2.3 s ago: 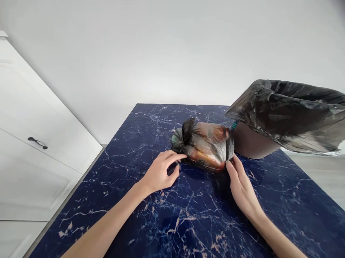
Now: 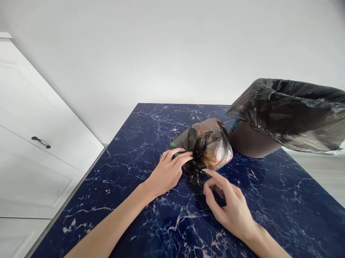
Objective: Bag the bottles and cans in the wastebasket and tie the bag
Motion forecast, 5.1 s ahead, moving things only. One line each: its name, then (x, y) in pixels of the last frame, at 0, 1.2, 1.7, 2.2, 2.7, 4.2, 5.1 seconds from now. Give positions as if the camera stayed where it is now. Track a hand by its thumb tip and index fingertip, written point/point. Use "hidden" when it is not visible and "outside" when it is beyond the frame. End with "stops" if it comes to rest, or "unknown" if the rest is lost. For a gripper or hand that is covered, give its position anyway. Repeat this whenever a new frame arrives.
black plastic trash bag: (204, 148) (201, 153) (196, 157) (197, 163) (201, 165) (192, 175) (196, 179)
left hand: (180, 166)/(194, 159) (181, 165)/(185, 161) (157, 143)/(166, 149) (152, 142)/(159, 147) (169, 177)/(176, 181) (209, 242)/(205, 226) outside
right hand: (209, 187)/(204, 171) (196, 193)/(192, 175) (200, 192)/(207, 201) (207, 203)/(206, 204) (206, 213)/(205, 223) (233, 257)/(223, 252) (242, 216)/(225, 217)

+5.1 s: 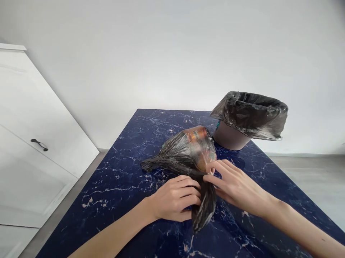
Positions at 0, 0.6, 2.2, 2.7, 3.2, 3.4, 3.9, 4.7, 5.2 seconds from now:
black plastic trash bag: (188, 159) (193, 162) (186, 162) (175, 173) (176, 171) (177, 173) (182, 178) (188, 174) (186, 177)
clear bottle with teal cap: hidden hidden hidden hidden hidden hidden hidden (177, 158) (159, 155)
left hand: (200, 207)/(200, 208) (199, 203)/(196, 200) unknown
right hand: (219, 181)/(208, 182) (226, 172)/(221, 179) (211, 193)/(208, 185) (216, 147)/(215, 150) (215, 147)/(213, 150) (214, 147)/(212, 151) (212, 149)/(211, 151) (223, 145)/(225, 144) (229, 144)/(232, 144)

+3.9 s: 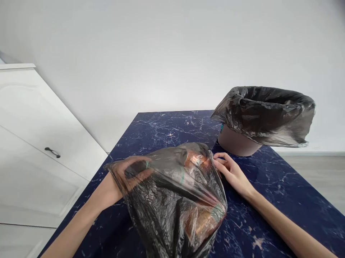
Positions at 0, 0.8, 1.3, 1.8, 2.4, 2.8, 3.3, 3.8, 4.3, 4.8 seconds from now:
black plastic trash bag: (175, 197) (184, 191) (186, 189) (181, 192) (179, 193) (179, 193) (178, 195) (180, 197) stops
clear bottle with teal cap: hidden (172, 170) (152, 168) (83, 145) (110, 144) stops
orange soda can: (197, 159) (197, 159) (197, 159) (197, 159) (197, 159) (197, 159) (197, 159) (197, 159) (201, 172) (182, 172)
left hand: (150, 172)/(150, 162) (150, 155)/(149, 150) (132, 151)/(131, 147) (49, 131)/(43, 124) (106, 126)/(99, 121) (111, 129)/(93, 120) (118, 151)/(112, 144) (176, 184)/(184, 174) (187, 174)/(199, 155) (171, 183)/(170, 154)
right hand: (213, 160)/(213, 160) (228, 154)/(231, 152) (235, 152)/(241, 151) (236, 153)/(241, 151) (234, 153)/(238, 152) (238, 151)/(242, 151) (235, 156)/(238, 152) (228, 158)/(228, 156) (225, 158)/(225, 156) (225, 158)/(225, 157)

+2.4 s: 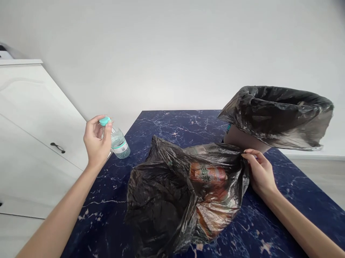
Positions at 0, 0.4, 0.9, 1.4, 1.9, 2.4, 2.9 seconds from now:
orange soda can: (208, 175) (208, 175) (208, 175) (208, 175) (204, 172) (186, 171) (110, 166)
left hand: (112, 122)/(105, 117) (117, 125)/(99, 116) (124, 148)/(119, 141) (182, 183)/(189, 173) (192, 174)/(205, 155) (177, 182)/(176, 152) (105, 174)/(86, 147)
right hand: (241, 153)/(244, 152) (245, 151)/(249, 151) (242, 156)/(246, 153) (235, 158)/(236, 157) (232, 159)/(232, 157) stops

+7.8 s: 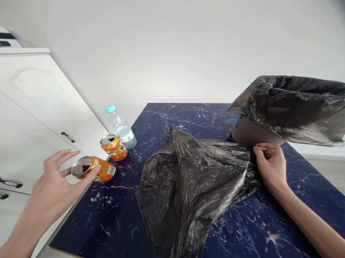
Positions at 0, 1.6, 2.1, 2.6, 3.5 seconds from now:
orange soda can: (95, 169) (106, 164) stops
clear bottle with teal cap: hidden hidden (203, 155) (135, 138) (127, 137)

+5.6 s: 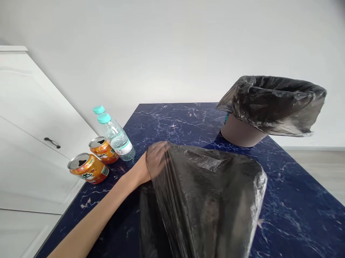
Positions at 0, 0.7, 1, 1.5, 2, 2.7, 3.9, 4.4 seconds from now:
black plastic trash bag: (202, 201) (194, 200) (186, 200) (183, 200) (194, 194) (197, 193) (202, 190) (204, 193)
right hand: (219, 163)/(220, 164) (212, 196)/(209, 168) (207, 200)/(202, 173) (211, 195)/(209, 169) (229, 191)/(227, 168) (236, 194)/(225, 173) (248, 194)/(232, 176) (245, 249)/(232, 205)

